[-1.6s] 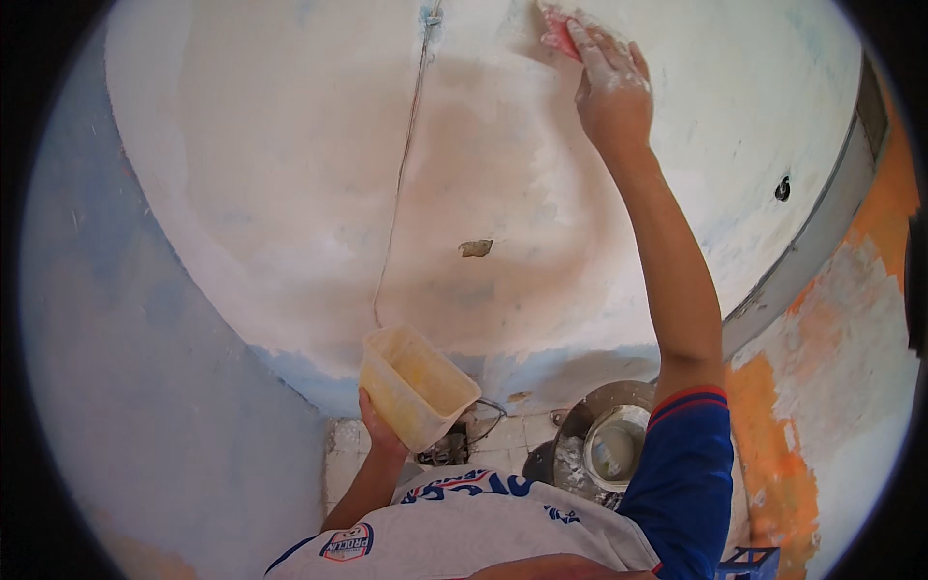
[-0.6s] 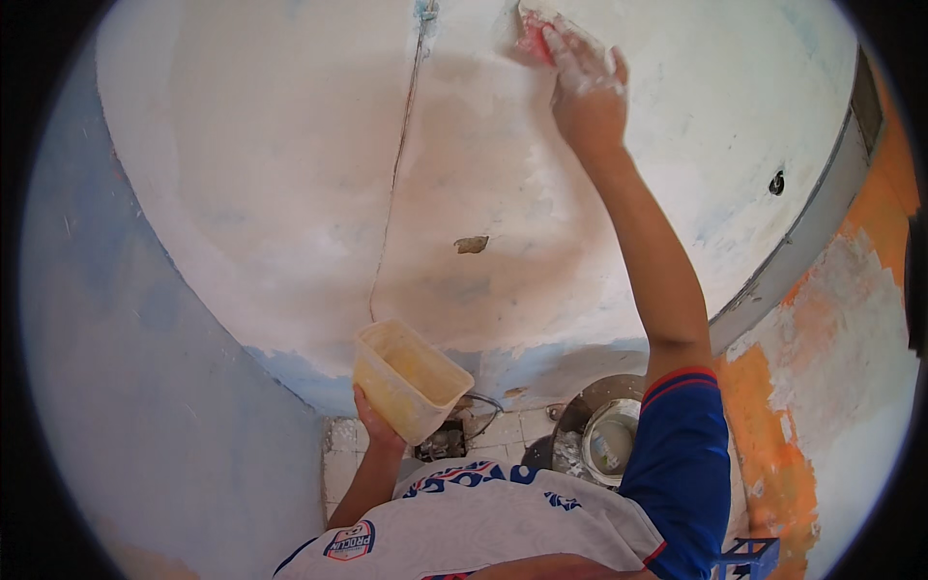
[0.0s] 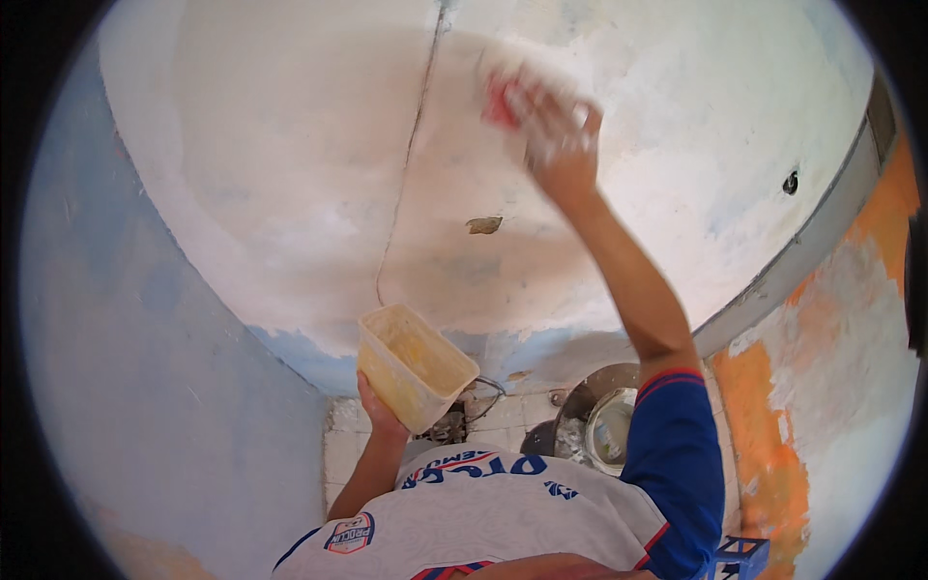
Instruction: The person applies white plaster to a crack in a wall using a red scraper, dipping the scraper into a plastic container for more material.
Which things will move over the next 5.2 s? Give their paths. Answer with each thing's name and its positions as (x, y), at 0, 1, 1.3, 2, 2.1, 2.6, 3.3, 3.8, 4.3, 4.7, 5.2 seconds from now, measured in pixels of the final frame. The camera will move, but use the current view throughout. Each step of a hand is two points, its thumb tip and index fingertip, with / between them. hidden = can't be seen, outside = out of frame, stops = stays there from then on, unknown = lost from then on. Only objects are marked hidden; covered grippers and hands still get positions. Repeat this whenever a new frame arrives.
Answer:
yellowish plastic container: (415, 367) (382, 399) (324, 403) (289, 413) (289, 415) (298, 432) (305, 440) (310, 438) (305, 440) (305, 434) (326, 440)
red scraper: (503, 99) (501, 352) (395, 440) (349, 458) (366, 457) (391, 443) (394, 445) (402, 455) (385, 464) (379, 455) (375, 430)
left hand: (361, 371)/(389, 345) (310, 417)/(336, 382) (260, 429)/(285, 393) (232, 438)/(253, 405) (231, 440)/(252, 408) (230, 447)/(253, 410) (239, 459)/(255, 417) (245, 452)/(264, 414) (243, 449)/(268, 413) (244, 444)/(269, 410) (275, 441)/(285, 417)
right hand: (533, 140)/(520, 108) (522, 359)/(516, 327) (430, 461)/(396, 454) (390, 475)/(359, 470) (401, 470)/(376, 470) (415, 435)/(407, 405) (401, 428)/(387, 407) (401, 432)/(392, 415) (385, 438)/(367, 424) (385, 429)/(371, 413) (387, 411)/(377, 391)

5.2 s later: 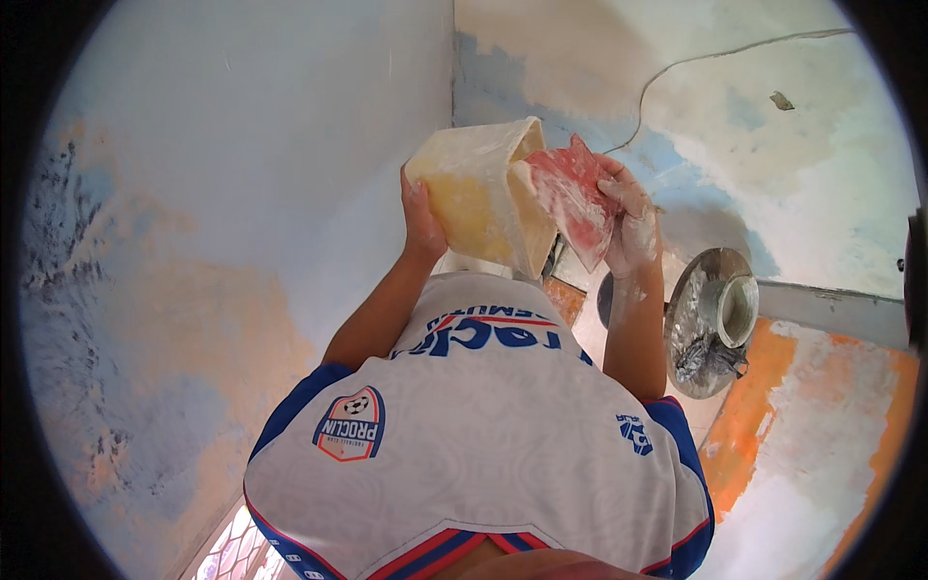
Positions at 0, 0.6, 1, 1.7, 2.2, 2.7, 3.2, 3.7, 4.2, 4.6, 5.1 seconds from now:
yellowish plastic container: (481, 193) (462, 179) (452, 155) (452, 108) (430, 77) (438, 78) (436, 87) (422, 101) (432, 98) stops
red scraper: (574, 197) (596, 190) (595, 198) (573, 154) (575, 128) (583, 133) (574, 125) (572, 123) (567, 119) (572, 117) (565, 123)
left hand: (419, 179)/(434, 156) (397, 172)/(435, 153) (402, 144)/(441, 131) (415, 99)/(446, 91) (397, 70)/(430, 66) (406, 63)/(436, 63) (400, 68)/(427, 67) (386, 85)/(415, 85) (395, 80)/(425, 77) stops
right hand: (605, 182)/(591, 157) (625, 198)/(610, 175) (617, 208)/(613, 192) (577, 153)/(577, 149) (573, 125)/(567, 129) (575, 132)/(570, 130) (568, 128)/(564, 126) (570, 127)/(564, 129) (565, 125)/(564, 128) (570, 122)/(567, 126) (563, 129)/(562, 135)

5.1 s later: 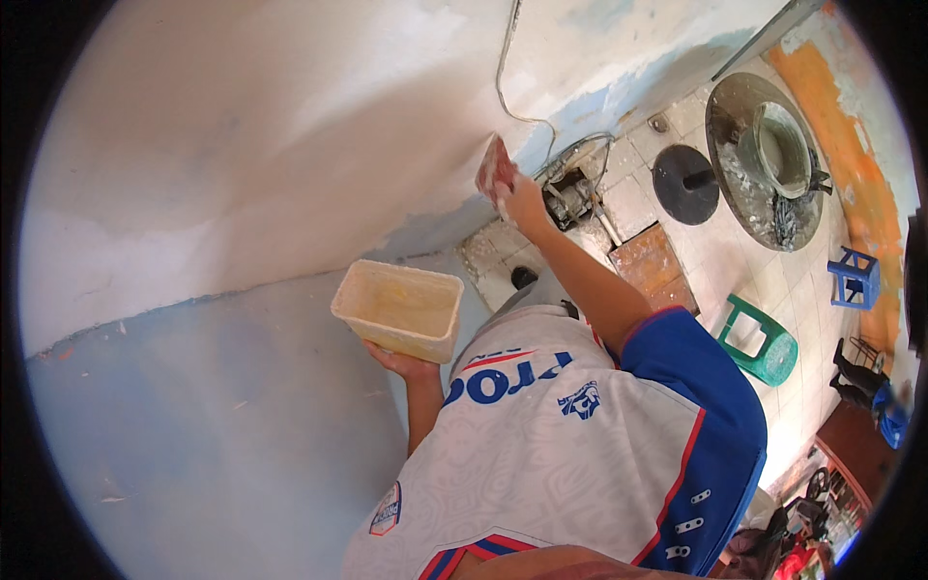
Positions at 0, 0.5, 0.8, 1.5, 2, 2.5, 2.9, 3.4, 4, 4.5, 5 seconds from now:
yellowish plastic container: (399, 309) (398, 309) (398, 308) (397, 308) (405, 309) (408, 303) (410, 299) (435, 299) (490, 280) (506, 256) (493, 263)
red scraper: (494, 168) (487, 174) (509, 146) (494, 196) (505, 194) (506, 203) (495, 161) (509, 157) (516, 171) (588, 96) (624, 82)
right hand: (501, 178)/(505, 179) (497, 183)/(502, 183) (506, 154)/(507, 154) (499, 197)/(503, 201) (504, 197)/(510, 199) (505, 203)/(509, 203) (498, 169)/(499, 173) (517, 152)/(510, 157) (533, 175)/(526, 178) (616, 97)/(599, 79) (671, 88)/(647, 51)

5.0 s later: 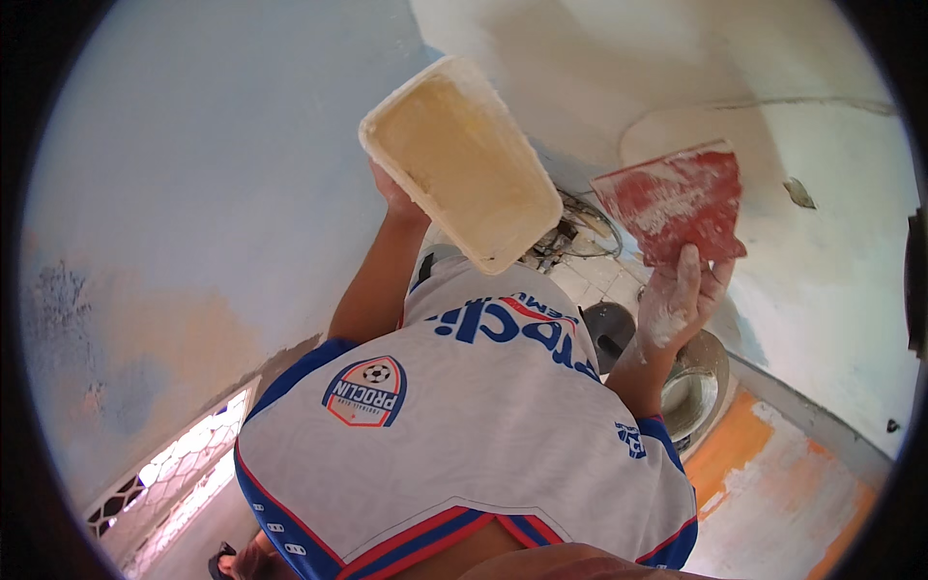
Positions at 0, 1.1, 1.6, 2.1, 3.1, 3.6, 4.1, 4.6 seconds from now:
yellowish plastic container: (460, 164) (300, 182) (287, 183) (302, 176) (331, 189) (323, 196) (322, 209) (329, 204)
red scraper: (676, 204) (281, 212) (276, 218) (269, 224) (349, 222) (316, 227) (314, 227) (312, 239)
left hand: (369, 148)/(410, 109) (221, 177)/(262, 138) (214, 185)/(248, 136) (228, 173)/(261, 131) (261, 165)/(311, 139) (253, 170)/(305, 143) (247, 181)/(296, 148) (257, 173)/(307, 143)
right hand: (692, 247)/(713, 218) (304, 239)/(291, 219) (292, 252)/(296, 230) (279, 267)/(289, 233) (352, 281)/(369, 255) (332, 264)/(329, 243) (328, 259)/(331, 238) (326, 271)/(334, 248)

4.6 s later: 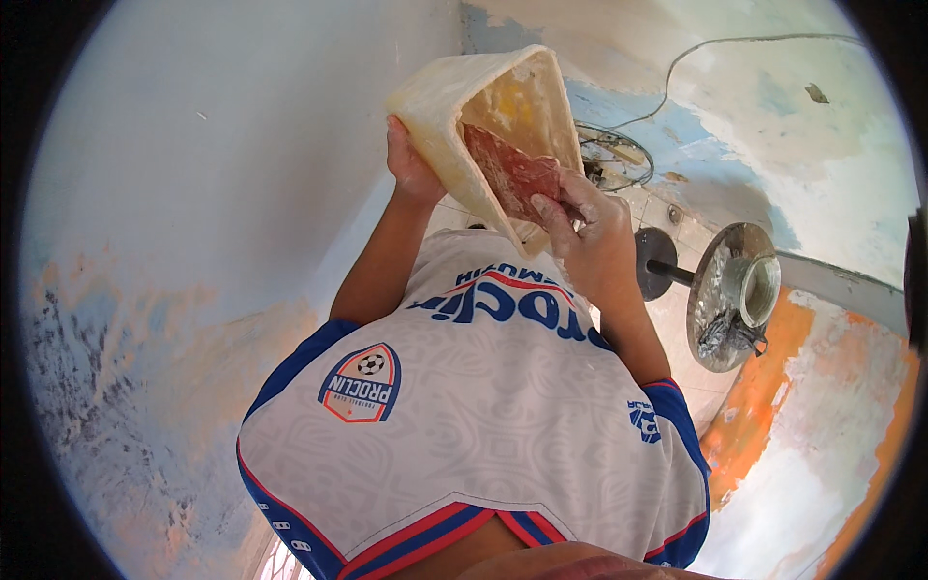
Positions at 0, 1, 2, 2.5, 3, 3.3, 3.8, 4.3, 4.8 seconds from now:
yellowish plastic container: (489, 142) (530, 130) (648, 212) (665, 204) (681, 195) (649, 194) (634, 210) (592, 208) (546, 162)
red scraper: (512, 171) (630, 158) (701, 216) (717, 208) (723, 205) (703, 220) (699, 228) (675, 214) (597, 165)
left hand: (379, 119)/(438, 82) (443, 118)/(488, 87) (590, 188)/(611, 158) (623, 174)/(630, 147) (659, 158)/(656, 139) (613, 143)/(627, 137) (576, 165)/(601, 141) (514, 174)/(537, 156) (463, 111)/(493, 101)
right hand: (544, 201)/(547, 175) (650, 184)/(649, 164) (719, 226)/(710, 205) (730, 221)/(724, 202) (736, 218)/(734, 199) (720, 231)/(720, 209) (716, 237)/(715, 215) (694, 231)/(694, 219) (624, 177)/(621, 170)

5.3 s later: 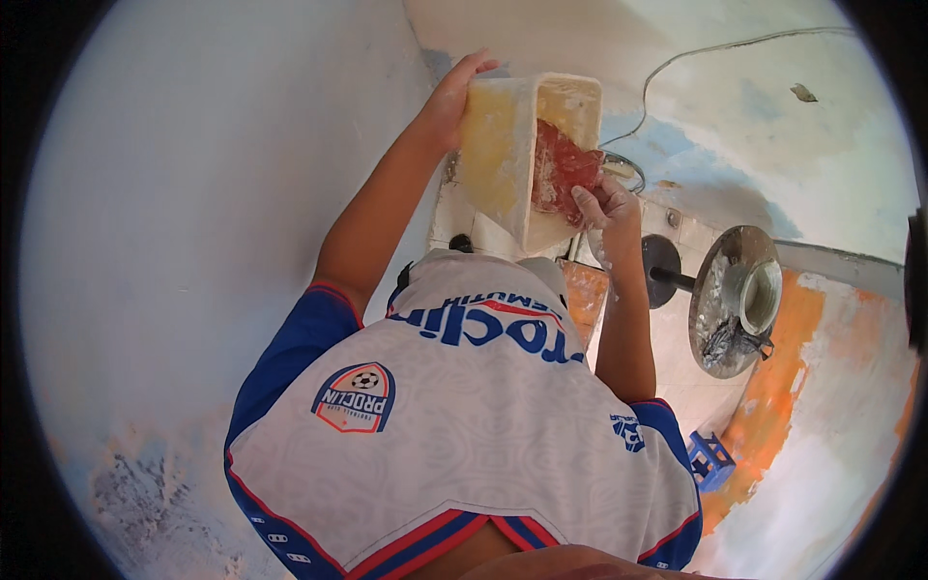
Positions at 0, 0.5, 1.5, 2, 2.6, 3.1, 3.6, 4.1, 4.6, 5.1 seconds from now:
yellowish plastic container: (529, 157) (579, 121) (585, 135) (576, 154) (573, 152) (517, 107) (494, 96) (484, 98) (452, 113) (424, 112)
red scraper: (564, 171) (607, 147) (627, 156) (656, 178) (618, 178) (530, 139) (527, 116) (538, 112) (595, 153) (614, 148)
left hand: (477, 52)/(503, 66) (469, 127)/(523, 132) (523, 159)/(569, 128) (514, 173)/(561, 139) (503, 171)/(566, 136) (441, 123)/(503, 90) (426, 100)/(490, 79) (420, 104)/(468, 89) (402, 116)/(442, 103) (387, 111)/(421, 100)
right hand: (577, 190)/(574, 175) (618, 171)/(615, 159) (645, 194)/(648, 181) (662, 210)/(675, 208) (626, 216)/(635, 209) (556, 167)/(565, 160) (538, 143)/(549, 134) (557, 136)/(562, 117) (600, 170)/(600, 158) (624, 143)/(610, 143)

